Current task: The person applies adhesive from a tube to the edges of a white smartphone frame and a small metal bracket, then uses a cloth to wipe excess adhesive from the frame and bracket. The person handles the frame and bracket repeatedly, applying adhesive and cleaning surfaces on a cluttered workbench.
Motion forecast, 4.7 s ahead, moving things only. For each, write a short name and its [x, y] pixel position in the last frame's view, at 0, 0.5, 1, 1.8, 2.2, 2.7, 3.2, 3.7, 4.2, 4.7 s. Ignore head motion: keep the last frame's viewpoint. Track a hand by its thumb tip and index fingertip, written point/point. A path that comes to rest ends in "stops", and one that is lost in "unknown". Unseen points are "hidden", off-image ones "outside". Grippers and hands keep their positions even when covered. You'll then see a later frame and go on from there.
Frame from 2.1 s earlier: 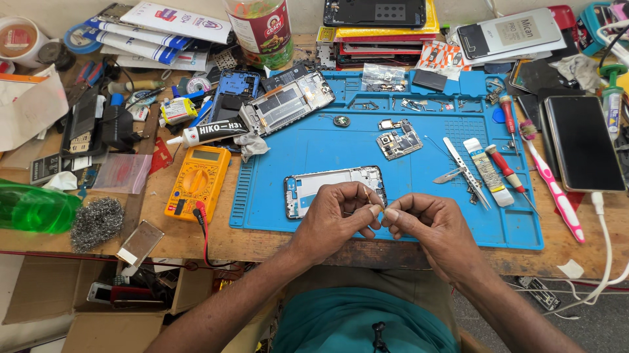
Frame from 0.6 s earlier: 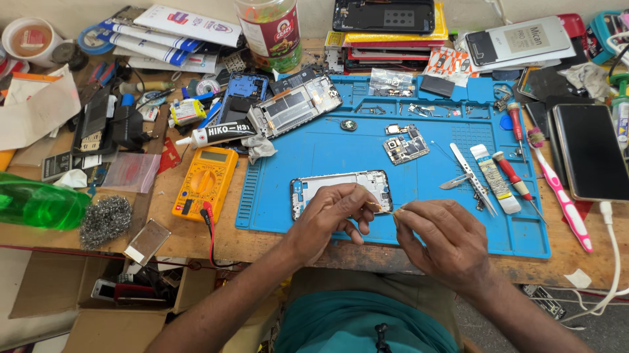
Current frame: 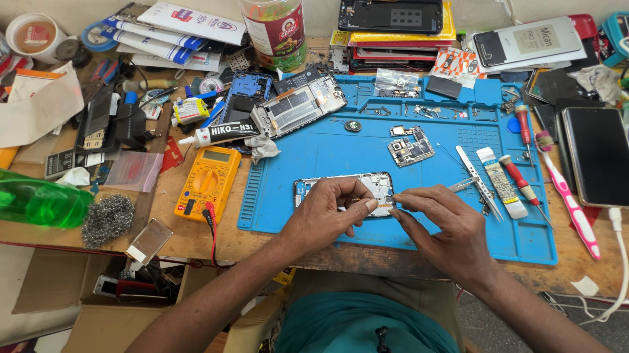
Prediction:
small thin metal bracket: [386, 205] [373, 174] [363, 154] [365, 159] [364, 161] [360, 162] stops
left hand: [375, 203]/[372, 210] [361, 191]/[363, 163] [356, 165]/[355, 160] [357, 175]/[356, 168] [358, 176]/[355, 171] [356, 176]/[355, 167] [352, 188]/[361, 172] [352, 189]/[362, 174] [350, 189]/[361, 173] [340, 171]/[345, 152]
right hand: [397, 216]/[397, 197] [393, 191]/[389, 179] [393, 163]/[390, 149] [394, 174]/[390, 160] [387, 187]/[374, 172] [386, 195]/[371, 173] [385, 194]/[373, 173] [392, 190]/[375, 173] [478, 156]/[473, 143] [508, 204]/[509, 182]

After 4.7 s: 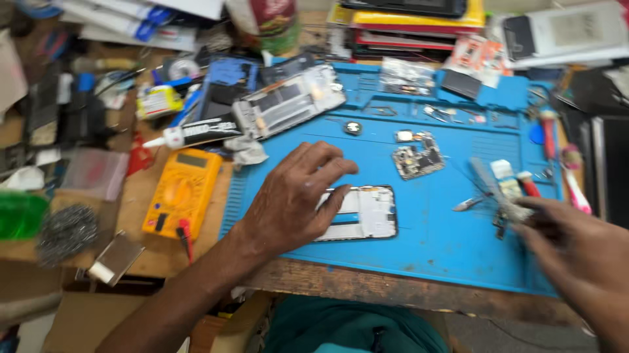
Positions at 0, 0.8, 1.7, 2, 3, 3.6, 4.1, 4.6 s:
metal tweezers: [496, 194] [409, 191] [411, 200] [411, 196] [401, 205] [399, 204] [402, 206] [413, 201]
left hand: [342, 193]/[350, 171] [352, 228]/[355, 193] [354, 227]/[358, 190] [355, 227]/[359, 190] [336, 211]/[347, 186] [335, 208]/[348, 186] [341, 199]/[345, 181] [345, 186]/[346, 178]
right hand: [517, 230]/[521, 203] [389, 197]/[382, 184] [389, 200]/[386, 189] [389, 200]/[386, 189] [383, 209]/[377, 193] [380, 208]/[373, 190] [382, 206]/[376, 191] [385, 203]/[381, 188]

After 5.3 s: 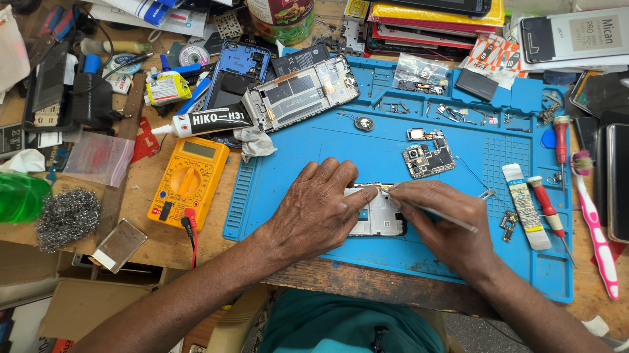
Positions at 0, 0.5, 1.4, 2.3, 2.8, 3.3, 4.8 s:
metal tweezers: [434, 212] [446, 203] [426, 208] [422, 212] [440, 203] [437, 207] [443, 205]
left hand: [356, 207]/[369, 192] [359, 208]/[375, 192] [361, 227]/[362, 186] [362, 228]/[364, 185] [367, 235]/[372, 194] [369, 238]/[370, 196] [373, 232]/[375, 191]

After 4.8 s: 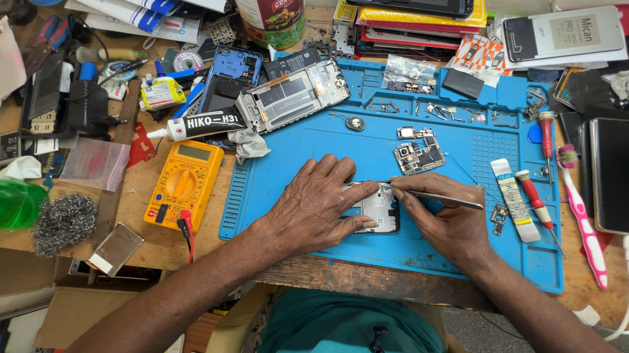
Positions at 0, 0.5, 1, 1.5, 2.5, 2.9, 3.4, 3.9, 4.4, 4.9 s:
white smartphone frame: [345, 207] [346, 205] [352, 215] [361, 214] [399, 232] [382, 190] [374, 219] stops
metal tweezers: [435, 197] [436, 197] [577, 179] [566, 229] [553, 318] stops
black and white HIKO adhesive tube: [201, 125] [201, 125] [201, 125] [201, 125] [201, 125] [201, 125] [207, 107] [398, 314] [407, 310] [416, 309]
small white tube cap: [156, 133] [156, 133] [156, 133] [156, 133] [156, 133] [156, 133] hidden hidden hidden [359, 312]
left hand: [370, 229]/[371, 189] [369, 226]/[372, 186] [349, 247]/[351, 180] [345, 202]/[352, 182] [342, 221]/[339, 214] [295, 208]/[297, 189] [189, 110]/[195, 87] [369, 332]/[377, 299] [358, 329]/[364, 318] [347, 308]/[351, 308]
right hand: [400, 196]/[397, 183] [399, 196]/[396, 183] [534, 194]/[548, 163] [540, 235]/[562, 205] [436, 234]/[426, 209] [432, 223]/[417, 182] [454, 258]/[453, 218] [416, 286]/[415, 248] [436, 295]/[423, 273] [450, 290]/[447, 268]

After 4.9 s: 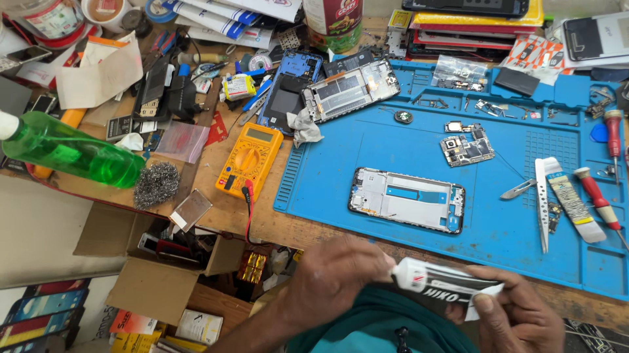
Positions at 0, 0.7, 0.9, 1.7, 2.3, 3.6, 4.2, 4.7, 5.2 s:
white smartphone frame: [407, 200] [407, 197] [415, 193] [412, 174] stops
black and white HIKO adhesive tube: [444, 284] [537, 251] [532, 252] [452, 192] [449, 191] [454, 192] [461, 190] [467, 191] [472, 190]
small white tube cap: [388, 267] hidden hidden [321, 153] stops
left hand: [377, 271]/[381, 268] [360, 213]/[371, 162] [368, 207]/[371, 172] [374, 194]/[362, 183] stops
right hand: [485, 290]/[482, 270] [576, 265]/[558, 252] [581, 270]/[558, 250] [476, 196]/[483, 174] [472, 196]/[478, 174] [477, 195]/[485, 175] [484, 194]/[490, 174] [490, 195]/[497, 174] [494, 195]/[503, 173]

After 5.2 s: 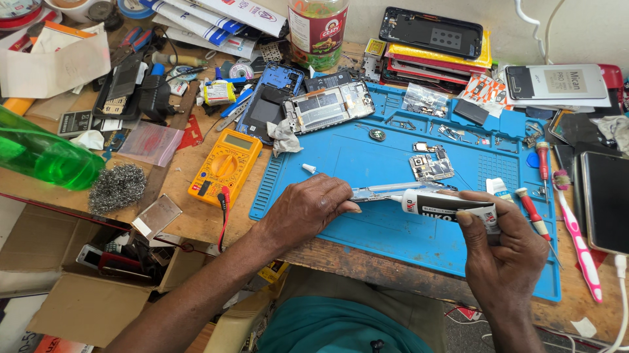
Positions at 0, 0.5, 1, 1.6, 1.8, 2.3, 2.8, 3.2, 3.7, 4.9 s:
white smartphone frame: [393, 191] [394, 192] [393, 191] [394, 191] [392, 193] [396, 194] [396, 195] [395, 195] [396, 196] [406, 214]
black and white HIKO adhesive tube: [446, 208] [450, 209] [455, 209] [457, 210] [477, 214] [470, 222] [460, 227] [449, 222] [450, 223] [512, 263]
crumpled grey-white cloth: [283, 137] [283, 137] [283, 137] [283, 137] [283, 137] [283, 137] [283, 137] [283, 137] [283, 137] [297, 155]
left hand: [358, 212]/[343, 202] [357, 213]/[343, 202] [357, 212]/[342, 201] [356, 213]/[341, 202] [356, 215]/[344, 203] [356, 216]/[348, 198] [357, 215]/[347, 198] [356, 216]/[347, 199] [356, 216]/[347, 199] [299, 162]/[306, 150]
right hand: [462, 213]/[469, 194] [466, 214]/[472, 198] [470, 214]/[477, 199] [473, 216]/[481, 201] [505, 213]/[498, 207] [499, 224]/[493, 215] [476, 235]/[483, 218] [463, 228]/[473, 212] [463, 231]/[472, 213] [550, 264]/[541, 254]

